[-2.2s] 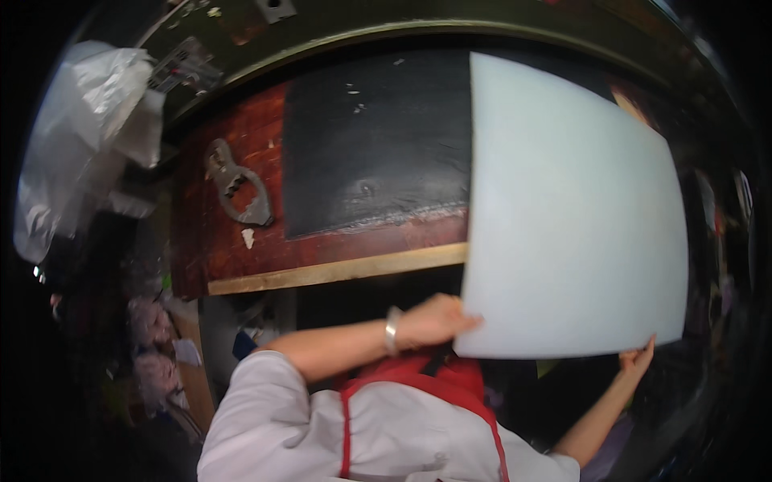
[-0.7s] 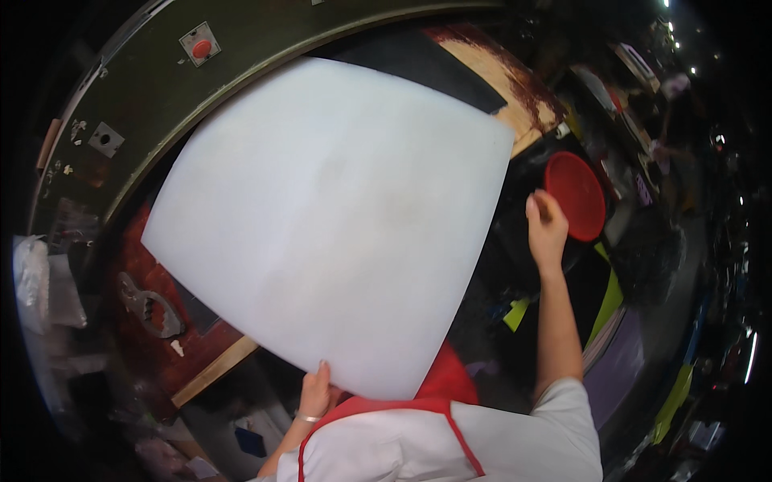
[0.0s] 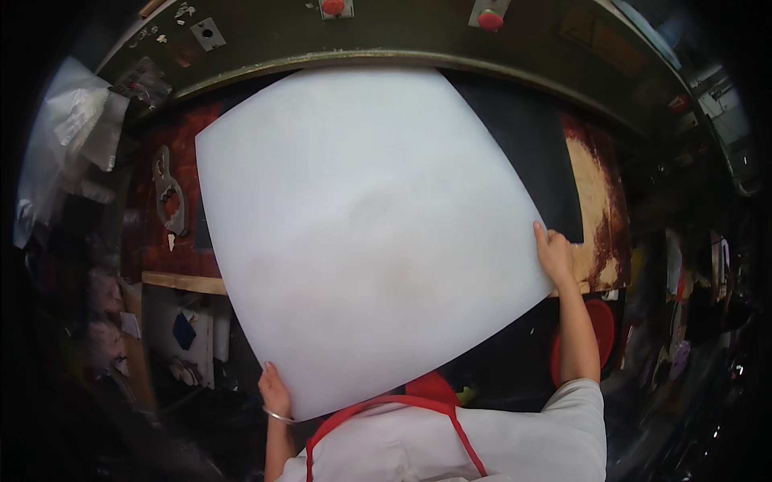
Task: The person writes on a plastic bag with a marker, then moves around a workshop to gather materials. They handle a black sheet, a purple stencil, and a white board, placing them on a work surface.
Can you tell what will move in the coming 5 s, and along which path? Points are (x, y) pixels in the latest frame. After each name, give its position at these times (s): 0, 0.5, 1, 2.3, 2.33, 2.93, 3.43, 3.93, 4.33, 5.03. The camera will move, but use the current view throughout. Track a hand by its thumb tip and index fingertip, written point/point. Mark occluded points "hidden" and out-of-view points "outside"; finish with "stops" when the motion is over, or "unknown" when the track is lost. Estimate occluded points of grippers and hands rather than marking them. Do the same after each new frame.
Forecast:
white plastic board: (368, 229) (324, 209) (313, 190) (396, 126) (395, 126) (408, 132) (461, 153) (559, 338) stops
left hand: (267, 363)/(284, 371) (237, 349)/(247, 358) (174, 277)/(185, 288) (242, 185)/(228, 188) (242, 184)/(230, 184) (255, 218)/(235, 210) (379, 148)/(384, 120) (503, 295)/(524, 252) (437, 426)/(451, 419) (435, 455)/(449, 451)
right hand: (537, 225)/(547, 245) (532, 248)/(535, 264) (456, 279)/(468, 285) (546, 200)/(556, 205) (543, 204)/(554, 205) (518, 216)/(541, 209) (489, 354)/(516, 359) (412, 423)/(427, 421) outside (356, 469)/(350, 464)

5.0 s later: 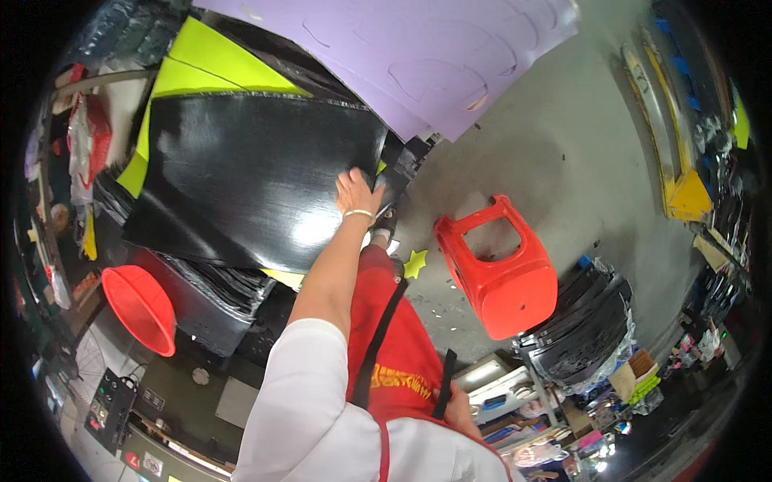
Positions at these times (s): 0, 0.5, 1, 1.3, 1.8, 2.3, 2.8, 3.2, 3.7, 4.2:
black rubber sheet: (253, 181) (222, 177) (142, 330) outside outside outside outside outside (281, 479) outside
left hand: (381, 190)/(356, 174) (314, 197)/(307, 192) (236, 438)/(226, 429) outside outside outside outside outside outside (377, 481)/outside
right hand: (435, 392)/(441, 383) (448, 371)/(448, 364) (484, 308)/(485, 297) (361, 396)/(301, 411) outside (231, 477)/(221, 468) (217, 465)/(214, 458) (208, 455)/(204, 451) (216, 452)/(205, 449) (216, 461)/(209, 462)

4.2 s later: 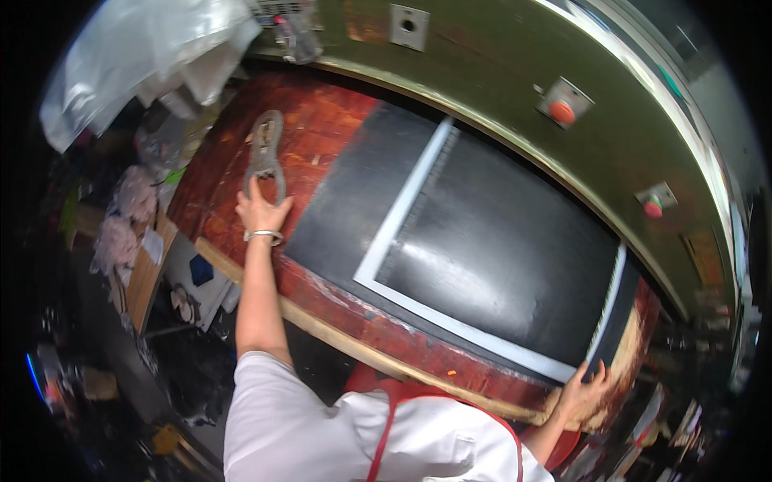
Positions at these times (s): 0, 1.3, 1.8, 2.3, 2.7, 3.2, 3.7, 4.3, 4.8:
metal sole-shaped cutting die: (264, 159) (460, 211) (457, 193) (480, 161) (480, 161) (480, 161) (480, 161) (458, 194) (502, 233)
red wooden sliding press table: (410, 343) (410, 343) (410, 343) (439, 287) (464, 234) (485, 205) (477, 244) (432, 323) (432, 323)
left hand: (289, 199)/(251, 177) (400, 240)/(391, 240) (411, 224)/(402, 226) (410, 214)/(400, 217) (433, 187)/(426, 192) (442, 167)/(433, 174) (420, 214)/(411, 221) (394, 246)/(400, 220) (390, 255)/(398, 227)
right hand: (587, 365)/(601, 362) (412, 265)/(460, 229) (427, 247)/(470, 204) (585, 248)/(609, 248) (671, 225)/(681, 245) (599, 242)/(609, 242) (557, 272)/(557, 270) (431, 257)/(475, 214) (479, 298)/(517, 259)

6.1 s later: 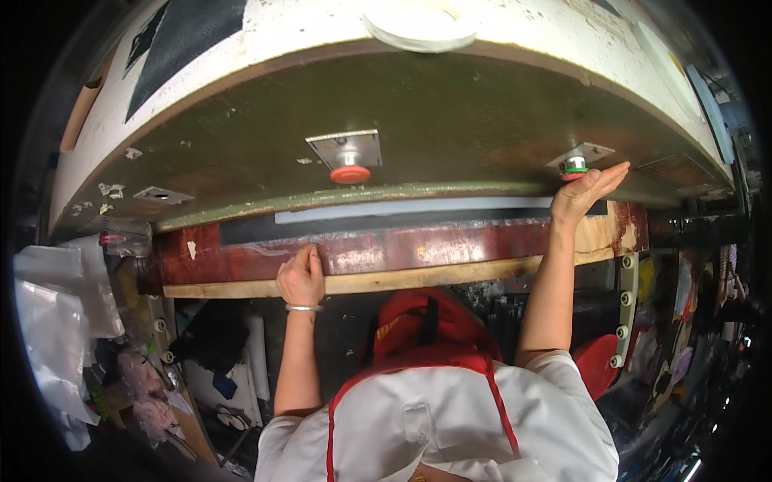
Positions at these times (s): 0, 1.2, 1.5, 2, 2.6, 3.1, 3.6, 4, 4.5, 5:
metal sole-shaped cutting die: hidden (395, 280) (430, 313) (456, 283) (456, 244) (451, 224) (451, 224) (451, 224) (451, 224) (429, 284)
red wooden sliding press table: (404, 251) (387, 423) (387, 423) (387, 423) (404, 357) (410, 314) (413, 254) (314, 249) (329, 304) (323, 356)
left hand: (315, 248)/(313, 245) (317, 323)/(310, 336) (313, 346)/(304, 358) (310, 337)/(297, 337) (401, 315)/(380, 269) (382, 282)/(369, 247) (355, 256)/(352, 249) (372, 233)/(369, 231) (388, 293)/(382, 299) (382, 303)/(374, 300)
right hand: (592, 172)/(622, 168) (401, 334)/(418, 297) (443, 370)/(474, 314) (454, 336)/(482, 302) (449, 290)/(483, 254) (479, 233)/(521, 199) (580, 174)/(616, 164) (496, 232)/(500, 224) (483, 246)/(500, 224) (446, 335)/(475, 301)

